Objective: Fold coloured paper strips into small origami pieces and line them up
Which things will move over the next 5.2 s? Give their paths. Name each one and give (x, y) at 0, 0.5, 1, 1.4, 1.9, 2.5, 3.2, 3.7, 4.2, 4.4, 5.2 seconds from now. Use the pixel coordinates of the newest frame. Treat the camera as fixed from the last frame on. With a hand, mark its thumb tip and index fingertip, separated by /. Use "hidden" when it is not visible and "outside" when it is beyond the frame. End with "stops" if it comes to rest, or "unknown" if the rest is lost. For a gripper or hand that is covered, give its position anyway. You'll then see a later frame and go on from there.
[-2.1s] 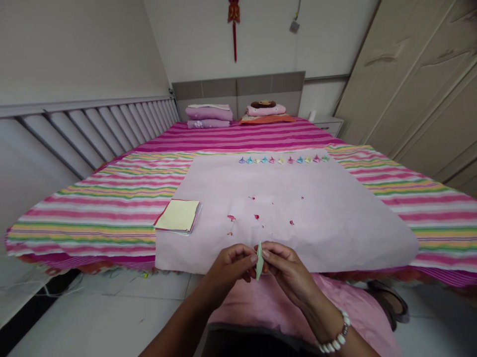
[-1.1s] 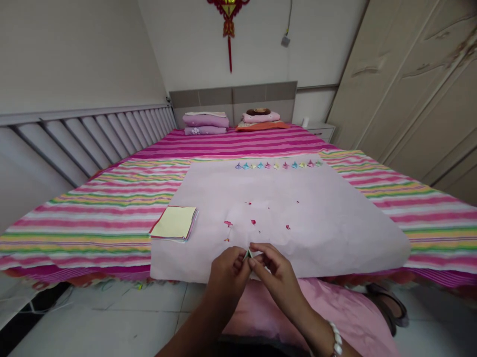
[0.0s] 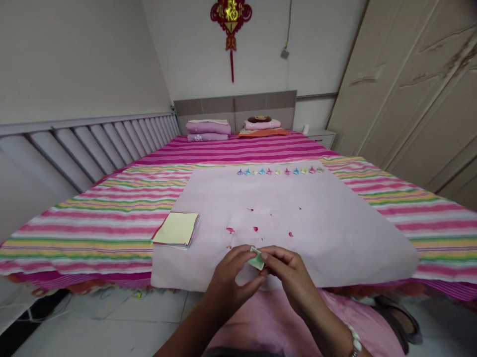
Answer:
light green origami piece: (257, 260) (259, 260) (260, 267) (262, 262) (260, 269) (259, 271) (258, 275) (258, 271) (258, 273) (258, 260) (262, 269)
left hand: (257, 273)/(260, 255) (256, 259)/(251, 241) (262, 255)/(256, 270) (258, 260)/(260, 267) (260, 274)/(250, 263) (262, 276)/(263, 272) (257, 274)/(261, 273) (261, 278)/(254, 271) (258, 274)/(251, 259) (261, 266)/(256, 260) (254, 265)/(259, 268)
right hand: (260, 254)/(255, 253) (254, 273)/(256, 265) (252, 270)/(258, 287) (256, 270)/(262, 282) (265, 272)/(268, 263) (261, 276)/(266, 273) (264, 278)/(266, 276) (260, 278)/(263, 265) (262, 275)/(262, 248) (263, 265)/(267, 242) (266, 270)/(272, 270)

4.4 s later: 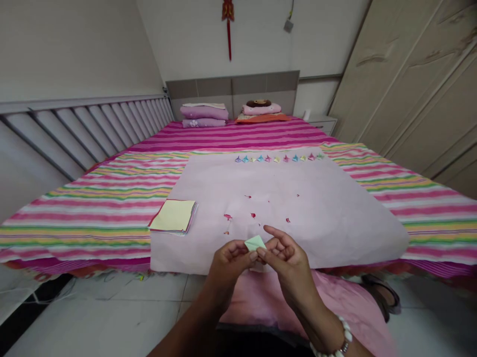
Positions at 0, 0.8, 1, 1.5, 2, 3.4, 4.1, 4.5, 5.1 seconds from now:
light green origami piece: (255, 244) (259, 252) (256, 252) (256, 257) (256, 261) (251, 253) (261, 228) (260, 220) (256, 208)
left hand: (258, 250)/(253, 244) (251, 249)/(256, 252) (253, 253)/(256, 248) (253, 254)/(255, 250) (255, 255)/(254, 252) (251, 252)/(248, 261) (252, 228)/(251, 225) (257, 219)/(259, 217) (257, 206)/(257, 205)
right hand: (260, 249)/(264, 227) (263, 253)/(269, 253) (259, 252)/(265, 253) (260, 255)/(262, 253) (261, 259)/(259, 261) (253, 253)/(256, 257) (264, 227)/(265, 233) (261, 212)/(261, 223) (259, 203)/(257, 204)

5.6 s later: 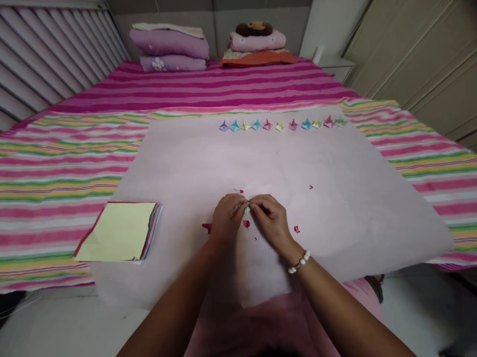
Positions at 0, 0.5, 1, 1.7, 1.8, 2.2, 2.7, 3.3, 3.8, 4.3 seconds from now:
light green origami piece: (247, 207) (246, 206) (245, 205) (244, 208) (242, 205) (210, 130) (212, 126) (210, 124) (211, 129) (211, 129)
left hand: (245, 204)/(248, 205) (236, 204)/(236, 203) (232, 206)/(239, 205) (228, 212)/(239, 211) (228, 211)/(237, 213) (206, 135)/(209, 140) (213, 130)/(209, 128) (212, 126)/(207, 122) (152, 174)/(152, 171) (149, 257)/(137, 238)
right hand: (253, 203)/(248, 206) (257, 206)/(253, 206) (259, 206)/(253, 206) (257, 206)/(251, 204) (257, 207)/(249, 200) (255, 206)/(254, 189) (255, 205)/(254, 192) (253, 208)/(252, 192) (255, 207)/(251, 194) (253, 208)/(250, 197)

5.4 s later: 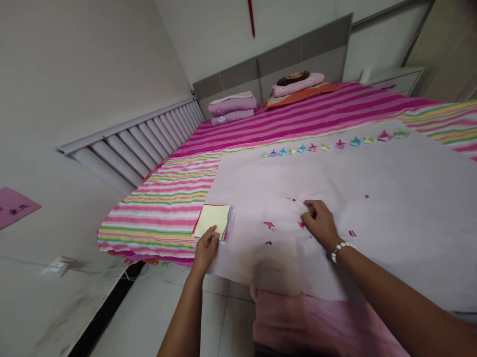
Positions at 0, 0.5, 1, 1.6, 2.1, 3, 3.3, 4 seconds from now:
pale yellow paper square: (212, 220) (209, 218) (189, 211) (248, 230) (331, 268) (341, 292) (338, 289) (353, 319)
left hand: (219, 234)/(219, 240) (203, 223)/(202, 233) (175, 212)/(177, 217) (230, 221)/(238, 224) (327, 290)/(326, 279) (318, 289)/(321, 267) (301, 286)/(305, 286) (296, 306)/(309, 301)
right hand: (306, 213)/(303, 204) (305, 213)/(302, 204) (305, 212)/(302, 204) (299, 219)/(280, 223) (349, 265)/(338, 257) (385, 303)/(358, 282) (373, 303)/(367, 295) outside/(397, 326)

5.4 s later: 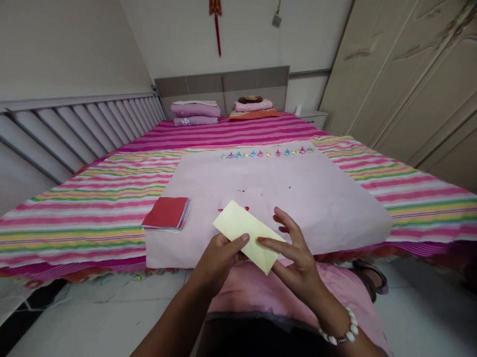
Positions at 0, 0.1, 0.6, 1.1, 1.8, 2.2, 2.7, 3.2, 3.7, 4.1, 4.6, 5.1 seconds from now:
pale yellow paper square: (248, 235) (249, 236) (244, 230) (245, 232) (259, 239) (261, 244) (261, 248) (260, 250) (262, 253) (250, 271) (260, 255) (262, 265)
left hand: (251, 233)/(257, 230) (252, 237)/(257, 232) (247, 232)/(255, 230) (256, 244)/(255, 234) (254, 243)/(244, 232) (253, 250)/(256, 235) (254, 252)/(253, 233) (254, 251)/(251, 245) (254, 245)/(252, 251) (255, 236)/(252, 244) (249, 248)/(245, 260) (252, 252)/(245, 265)
right hand: (268, 252)/(260, 240) (265, 253)/(257, 246) (267, 243)/(266, 252) (263, 243)/(268, 233) (262, 242)/(260, 236) (269, 237)/(269, 239) (268, 241)/(269, 239) (268, 247)/(267, 229) (257, 249)/(257, 248) (246, 264)/(255, 269) (262, 241)/(263, 254) (267, 238)/(267, 255)

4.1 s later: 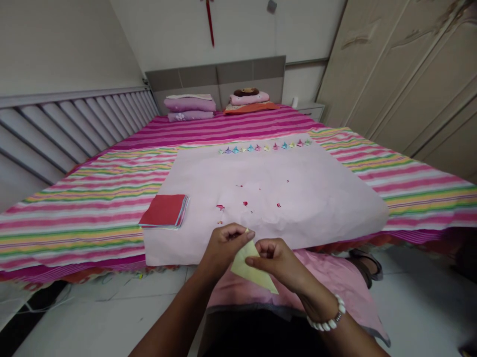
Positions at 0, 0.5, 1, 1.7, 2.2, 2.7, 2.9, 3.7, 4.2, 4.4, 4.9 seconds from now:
pale yellow paper square: (249, 266) (259, 250) (261, 259) (260, 255) (257, 256) (254, 252) (254, 252) (255, 239) (263, 242) (258, 227) (258, 228)
left hand: (253, 231)/(250, 238) (248, 242)/(244, 255) (251, 247)/(244, 260) (250, 245)/(244, 258) (252, 237)/(258, 241) (253, 246)/(249, 228) (252, 250)/(254, 228) (256, 248)/(251, 225) (253, 239)/(249, 240) (252, 234)/(247, 238) (253, 244)/(239, 217)
right hand: (245, 259)/(255, 263) (261, 236)/(262, 249) (265, 233)/(265, 249) (263, 237)/(260, 240) (258, 243)/(256, 243) (260, 246)/(249, 238) (262, 246)/(250, 237) (266, 230)/(256, 225) (267, 232)/(266, 217) (262, 237)/(259, 228) (257, 239)/(257, 241)

